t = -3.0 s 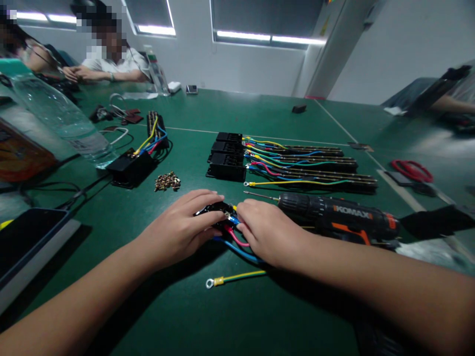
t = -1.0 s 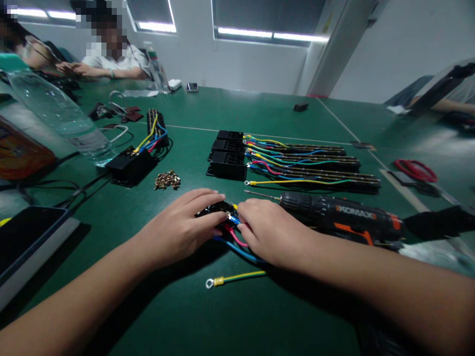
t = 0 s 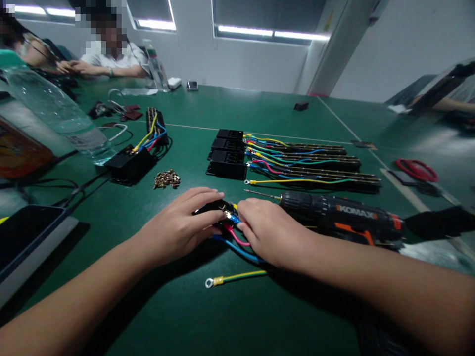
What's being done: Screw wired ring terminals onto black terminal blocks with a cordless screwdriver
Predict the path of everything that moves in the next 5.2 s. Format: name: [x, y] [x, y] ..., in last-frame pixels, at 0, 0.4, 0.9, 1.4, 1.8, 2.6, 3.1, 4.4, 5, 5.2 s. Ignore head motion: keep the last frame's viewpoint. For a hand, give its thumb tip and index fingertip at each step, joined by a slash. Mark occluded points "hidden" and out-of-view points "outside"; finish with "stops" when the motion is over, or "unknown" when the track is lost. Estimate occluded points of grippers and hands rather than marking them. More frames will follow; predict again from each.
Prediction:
right hand: [240, 222]/[238, 223] [239, 220]/[240, 223] [234, 221]/[240, 221] [232, 219]/[236, 227] [231, 221]/[235, 227] [230, 222]/[238, 231] [233, 219]/[241, 232] stops

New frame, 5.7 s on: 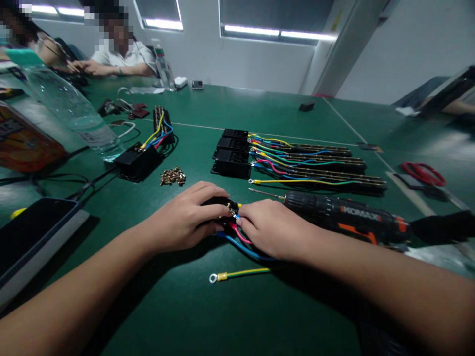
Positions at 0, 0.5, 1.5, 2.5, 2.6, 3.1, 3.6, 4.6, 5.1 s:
black and orange cordless screwdriver: [350, 217] [350, 217] [350, 217] [354, 219] [355, 220] [354, 218] [379, 225] [468, 249] outside
right hand: [237, 218]/[243, 227] [241, 215]/[240, 212] [365, 277]/[358, 270] [359, 270]/[346, 259] [362, 262]/[348, 258] [368, 256]/[358, 261] unknown

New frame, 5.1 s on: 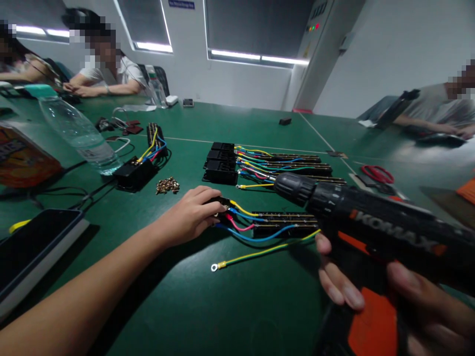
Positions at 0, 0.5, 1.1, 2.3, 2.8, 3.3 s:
black and orange cordless screwdriver: [375, 227] [350, 215] [320, 197] [290, 178] [276, 229] [260, 287]
black terminal block assembly with colored wires: [220, 207] [220, 207] [220, 206] [215, 210] [217, 210] [226, 198]
left hand: [216, 217]/[225, 212] [217, 217]/[226, 211] [216, 216]/[226, 211] [217, 220]/[220, 202] [219, 215]/[222, 203] [227, 204]/[233, 192]
right hand: [397, 267]/[326, 239] [376, 248]/[315, 246] [329, 222]/[295, 240] [302, 231]/[307, 253] unknown

